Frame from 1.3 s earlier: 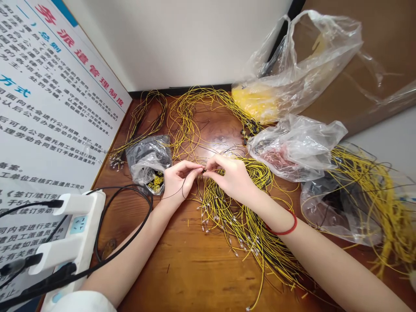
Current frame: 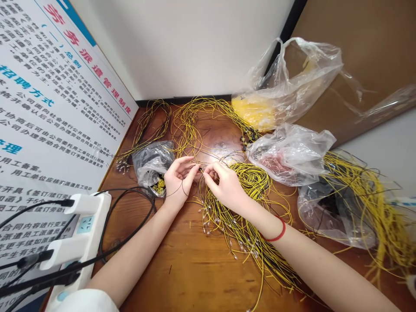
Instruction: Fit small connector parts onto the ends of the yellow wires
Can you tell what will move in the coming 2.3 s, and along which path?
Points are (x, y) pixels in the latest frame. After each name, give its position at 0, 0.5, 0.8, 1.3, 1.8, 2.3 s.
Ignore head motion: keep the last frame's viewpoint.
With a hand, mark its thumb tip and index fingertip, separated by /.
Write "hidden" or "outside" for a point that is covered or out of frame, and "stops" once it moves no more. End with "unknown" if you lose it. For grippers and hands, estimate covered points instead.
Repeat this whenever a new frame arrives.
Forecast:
left hand: (201, 166)/(193, 159) (204, 169)/(196, 161) (204, 170)/(197, 161) (206, 170)/(195, 157) (208, 174)/(205, 171) (205, 173)/(206, 172)
right hand: (206, 174)/(206, 178) (206, 173)/(206, 176) (204, 171)/(205, 175) (205, 173)/(206, 178) (205, 172)/(202, 173) (205, 179)/(205, 167)

